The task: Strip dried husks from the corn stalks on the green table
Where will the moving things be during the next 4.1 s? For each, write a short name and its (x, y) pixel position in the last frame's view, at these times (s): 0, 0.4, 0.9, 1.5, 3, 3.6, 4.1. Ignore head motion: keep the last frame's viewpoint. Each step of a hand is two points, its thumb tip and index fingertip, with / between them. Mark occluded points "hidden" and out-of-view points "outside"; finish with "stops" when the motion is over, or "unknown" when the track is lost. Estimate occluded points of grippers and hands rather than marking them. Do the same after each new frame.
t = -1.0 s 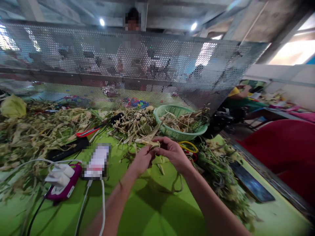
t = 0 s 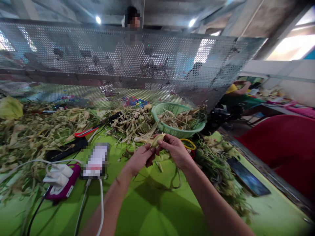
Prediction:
corn stalk piece with pale dried husks: (156, 142) (155, 142) (157, 142) (162, 140) (165, 142) (166, 146) (169, 142)
left hand: (157, 147)/(157, 154) (156, 147)/(159, 152) (157, 148)/(160, 155) (161, 152)/(163, 156) (147, 143)/(149, 142) (162, 156)/(159, 155) (153, 147)/(152, 143)
right hand: (159, 140)/(156, 138) (158, 140)/(161, 145) (163, 135)/(164, 140) (163, 135)/(159, 147) (188, 125)/(185, 138) (176, 128)/(174, 141) (190, 125)/(189, 136)

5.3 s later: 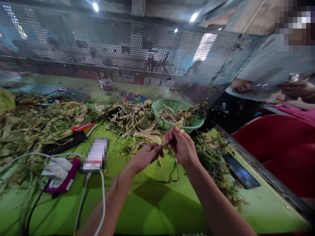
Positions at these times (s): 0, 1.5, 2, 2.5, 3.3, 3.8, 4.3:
corn stalk piece with pale dried husks: (168, 139) (166, 134) (170, 136) (160, 131) (164, 132) (164, 131) (147, 122)
left hand: (163, 145)/(163, 156) (160, 144)/(161, 153) (163, 147)/(165, 156) (156, 140)/(154, 144) (162, 146)/(162, 153) (157, 141)/(157, 148) (140, 129)/(139, 134)
right hand: (175, 127)/(172, 139) (181, 124)/(169, 122) (184, 123)/(172, 120) (182, 126)/(166, 124) (160, 135)/(160, 140) (159, 134)/(159, 139) (151, 133)/(148, 129)

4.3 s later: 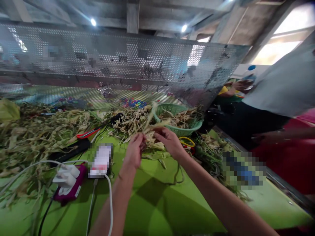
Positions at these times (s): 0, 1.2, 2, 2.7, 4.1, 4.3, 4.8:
corn stalk piece with pale dried husks: (150, 127) (130, 121) (134, 123) (134, 123) (138, 126) (139, 125) (161, 136)
thin curved green husk strip: (178, 180) (178, 180) (181, 184) (166, 173) (166, 169) stops
left hand: (144, 133)/(143, 138) (130, 130)/(131, 134) (134, 131)/(135, 135) (134, 131)/(135, 135) (138, 133)/(139, 137) (140, 134)/(141, 138) (159, 143)/(159, 148)
right hand: (154, 136)/(151, 133) (171, 161)/(163, 157) (193, 181)/(185, 183) (181, 162)/(171, 158) (197, 174)/(194, 174) (190, 163)/(190, 164) (169, 144)/(170, 141)

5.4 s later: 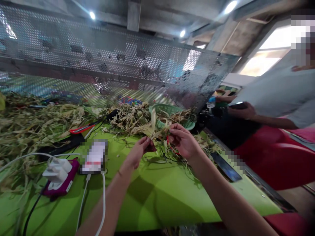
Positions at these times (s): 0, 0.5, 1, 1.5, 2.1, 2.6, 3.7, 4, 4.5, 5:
corn stalk piece with pale dried husks: (155, 130) (155, 132) (148, 129) (156, 132) (146, 128) (146, 126) (138, 126) (141, 127) (146, 128) (159, 135)
left hand: (152, 138)/(151, 144) (153, 139)/(154, 144) (149, 136)/(149, 141) (152, 141)/(151, 146) (143, 136)/(143, 141) (143, 135)/(143, 140) (137, 133)/(137, 137) (140, 134)/(140, 138) (145, 136)/(145, 141) (157, 143)/(156, 148)
right hand: (170, 131)/(172, 130) (163, 137)/(165, 137) (160, 137)/(161, 139) (174, 132)/(176, 134) (203, 132)/(205, 134) (229, 132)/(234, 134) (229, 139)/(229, 135) (173, 153)/(171, 153) (168, 152)/(169, 151) (160, 148)/(161, 145)

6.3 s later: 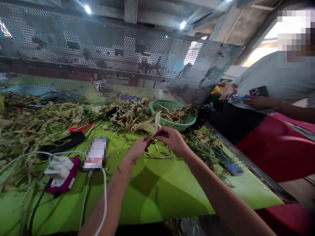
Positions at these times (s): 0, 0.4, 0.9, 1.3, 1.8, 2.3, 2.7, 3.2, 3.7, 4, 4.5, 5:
corn stalk piece with pale dried husks: (155, 130) (150, 128) (179, 164) (146, 125) (157, 144) (169, 146) (169, 137) (167, 136) (160, 135) (157, 135) (144, 123) (129, 113)
left hand: (153, 139)/(154, 144) (146, 136)/(146, 142) (166, 160)/(163, 166) (144, 132)/(146, 138) (153, 145)/(154, 151) (158, 142)/(160, 147) (154, 142)/(153, 148) (152, 140)/(152, 147) (145, 138)/(145, 144) (146, 141)/(146, 147) (137, 130)/(139, 134) (126, 125)/(125, 126)
right hand: (156, 137)/(156, 135) (165, 144)/(165, 145) (174, 138)/(175, 138) (157, 147)/(157, 149) (163, 140)/(160, 142) (169, 137)/(169, 136) (190, 123)/(187, 124) (189, 123)/(183, 128) (190, 123)/(189, 127) (200, 124)/(201, 121) (202, 132)/(202, 130) (196, 128)/(197, 128)

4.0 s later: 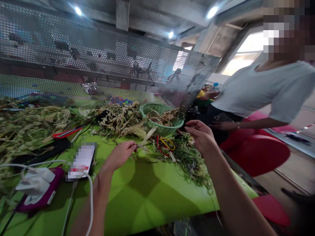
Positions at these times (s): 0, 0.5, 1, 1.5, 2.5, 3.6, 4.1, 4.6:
corn stalk piece with pale dried husks: (147, 138) (133, 127) (117, 117) (137, 127) (142, 135) (147, 143) (139, 137) hidden
left hand: (136, 145)/(136, 151) (127, 134)/(129, 138) (114, 129)/(113, 131) (132, 135)/(133, 138) (137, 141)/(137, 145) (140, 142)/(144, 145) (131, 135)/(131, 137) unknown
right hand: (186, 127)/(187, 124) (188, 135)/(188, 132) (184, 131)/(184, 130) (162, 143)/(158, 139) (141, 148)/(138, 150) (146, 143)/(143, 144) (141, 158)/(138, 156) (154, 182)/(144, 172)

